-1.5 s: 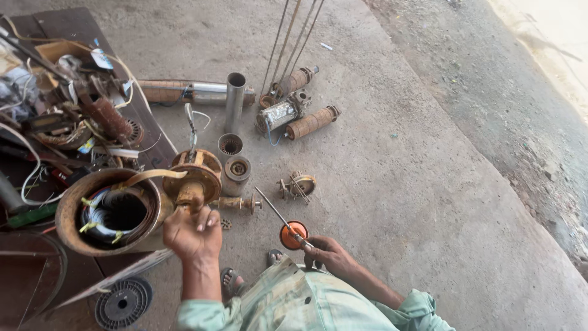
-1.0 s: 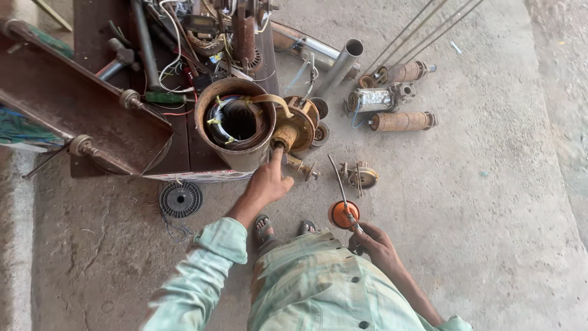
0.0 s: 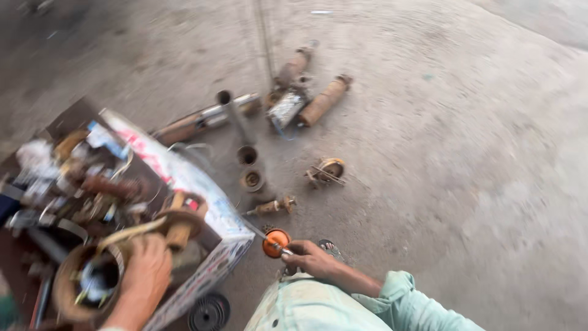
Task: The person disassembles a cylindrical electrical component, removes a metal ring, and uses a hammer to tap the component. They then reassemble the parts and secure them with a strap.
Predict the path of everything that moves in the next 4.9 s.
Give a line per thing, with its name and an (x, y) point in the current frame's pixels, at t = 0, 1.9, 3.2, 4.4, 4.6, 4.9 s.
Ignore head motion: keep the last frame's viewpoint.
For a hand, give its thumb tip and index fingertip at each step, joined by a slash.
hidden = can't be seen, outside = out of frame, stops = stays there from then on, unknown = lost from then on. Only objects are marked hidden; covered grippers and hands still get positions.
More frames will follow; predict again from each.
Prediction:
orange oil can with long spout: (277, 244) (281, 261) (276, 256) (257, 209) (254, 197) (260, 186)
rusty flanged motor end housing: (182, 219) (181, 221) (167, 228) (175, 220) stops
left hand: (167, 270)/(160, 247) (196, 259)/(170, 241) (198, 239)/(193, 233) (199, 241)/(199, 241) (199, 252)/(193, 258) (235, 232)/(205, 225)
right hand: (281, 257)/(281, 260) (282, 276)/(281, 277) (287, 263)/(286, 265) (266, 203)/(270, 209) (266, 193)/(267, 198) (273, 179)/(274, 186)

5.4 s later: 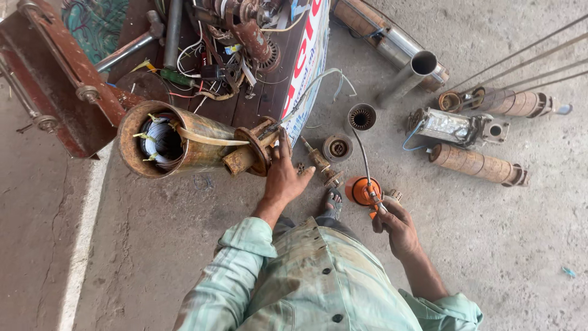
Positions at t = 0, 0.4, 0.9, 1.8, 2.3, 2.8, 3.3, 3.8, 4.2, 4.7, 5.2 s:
orange oil can with long spout: (367, 192) (364, 193) (356, 221) (353, 229) (350, 227) (352, 227) (347, 223) (351, 220) (353, 220) (354, 225) (362, 224)
rusty flanged motor end housing: (257, 147) (257, 148) (285, 184) (288, 194) (285, 196) (284, 193) (284, 193) (283, 184) (285, 184) (284, 186) (289, 188)
flat grey power cable: (294, 110) (299, 99) (333, 155) (309, 143) (309, 153) (304, 146) (303, 142) (295, 120) (300, 122) (303, 129) (327, 145)
left hand: (314, 168)/(277, 127) (312, 150)/(272, 116) (287, 194)/(259, 153) (244, 210)/(256, 165) (237, 207)/(255, 168) (234, 205)/(253, 167) (231, 203)/(253, 168) (226, 194)/(251, 162) (228, 193)/(253, 162) (228, 192)/(250, 163) (247, 199)/(264, 168)
right hand: (379, 207)/(370, 204) (378, 206)/(368, 206) (378, 238)/(373, 238) (356, 251)/(356, 246) (351, 249)/(352, 246) (356, 248)/(356, 247) (351, 245)/(353, 247) (355, 247)/(356, 246) (355, 247)/(356, 245) (356, 248)/(357, 247) (378, 241)/(376, 238)

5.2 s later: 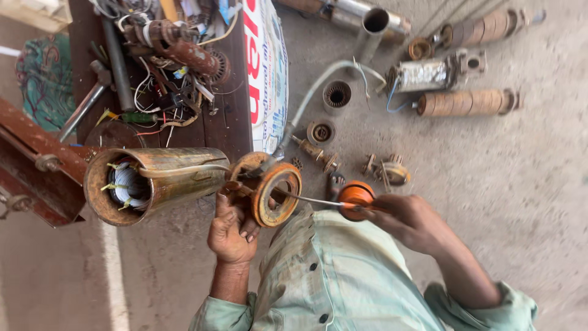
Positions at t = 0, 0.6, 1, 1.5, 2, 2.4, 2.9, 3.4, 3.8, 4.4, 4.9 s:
orange oil can with long spout: (356, 200) (249, 127) (211, 118) (219, 116) stops
rusty flanged motor end housing: (266, 189) (261, 206) (265, 209) (260, 220) (248, 249) (244, 240) (242, 233) (236, 229) (237, 227) (252, 217) (245, 225)
flat grey power cable: (287, 136) (288, 164) (294, 161) (287, 172) (289, 205) (287, 213) (264, 227) (257, 222) (252, 218) (287, 201) (272, 229)
left hand: (228, 213)/(237, 178) (235, 226)/(236, 186) (235, 230)/(242, 193) (215, 237)/(233, 205) (166, 252)/(204, 229) (217, 318)/(216, 293) (259, 252)/(252, 248) (254, 235)/(248, 231) (256, 234)/(248, 228) (266, 228)/(257, 218) (267, 234)/(255, 222)
right hand: (371, 212)/(371, 210) (242, 128)/(251, 134) (193, 124)/(199, 99) (248, 139)/(239, 146) (286, 196)/(247, 197) (260, 223)/(240, 200) (243, 233)/(252, 184) (239, 227)/(245, 185) (243, 221)/(248, 180) (264, 208)/(248, 175) (249, 224)/(246, 179)

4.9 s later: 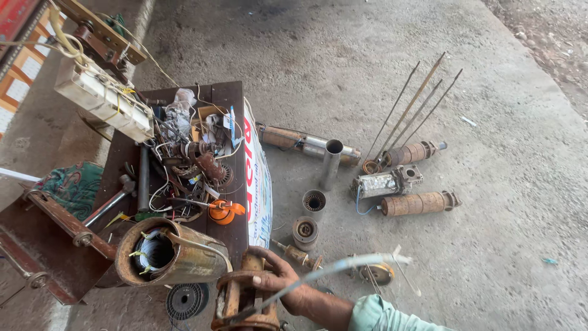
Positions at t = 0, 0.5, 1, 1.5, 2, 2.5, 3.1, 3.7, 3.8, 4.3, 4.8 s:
rusty flanged motor end housing: (246, 296) (241, 297) (242, 293) (261, 288) (259, 291) outside (67, 296) (69, 311) (58, 313) outside (4, 249)
flat grey power cable: (271, 299) (264, 304) (270, 286) (287, 250) (285, 239) (223, 282) (134, 221) (5, 260) outside (50, 229) (168, 217)
left hand: (265, 310)/(252, 303) (266, 317)/(251, 307) (280, 321)/(263, 308) outside/(188, 311) (251, 309)/(193, 296) (198, 314)/(146, 272) (54, 279)/(17, 239) outside/(5, 295) outside (18, 316)/outside (12, 300)/outside
right hand: (255, 278)/(249, 250) (251, 277)/(249, 250) (253, 269)/(249, 248) (271, 249)/(254, 239) (279, 240)/(248, 259) (269, 310)/(260, 296) (133, 226)/(127, 208) outside outside (48, 240)/(42, 209) (127, 229)/(133, 219)

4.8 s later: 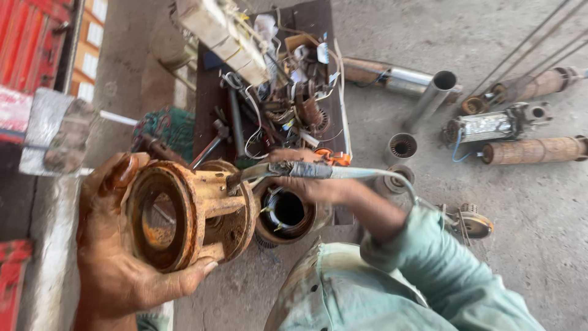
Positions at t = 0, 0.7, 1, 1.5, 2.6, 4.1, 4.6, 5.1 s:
rusty flanged motor end housing: (191, 216) (186, 243) (186, 221) (217, 210) (187, 184) (238, 218) (221, 228) (204, 238)
flat grey power cable: (308, 170) (270, 236) (297, 214) (323, 232) (302, 124) (316, 99) (369, 101) (293, 110)
left hand: (210, 268)/(134, 168) (190, 296)/(102, 227) (211, 279)/(126, 192) (205, 270)/(176, 154) (152, 200)/(113, 85) (232, 226)/(165, 137) unknown
right hand: (270, 184)/(269, 172) (249, 208)/(245, 201) (269, 182)/(260, 169) (306, 276)/(302, 243) (273, 163)/(262, 194) (286, 209)/(279, 163) (331, 150)/(298, 146) (221, 211)/(212, 212)

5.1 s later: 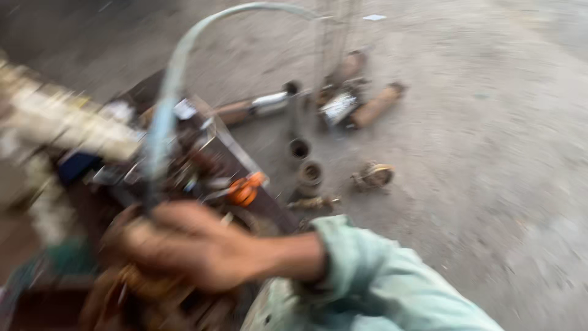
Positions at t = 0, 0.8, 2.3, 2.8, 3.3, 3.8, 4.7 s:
rusty flanged motor end housing: (147, 294) (280, 281) (261, 303) (274, 308) (263, 309) (212, 313) (203, 303)
flat grey power cable: (164, 129) (323, 227) (322, 255) (352, 316) (330, 269) (195, 195) (251, 243)
left hand: (192, 297)/(65, 290) (269, 233)/(282, 216) outside/(236, 272) outside/(248, 268) outside/(229, 250) (201, 320)/(184, 221) outside/(158, 244)
right hand: (145, 241)/(140, 262) (343, 258)/(321, 280) (357, 265)/(303, 305) outside (350, 304)/(321, 302) (204, 220)/(193, 214) (269, 288)/(269, 269)

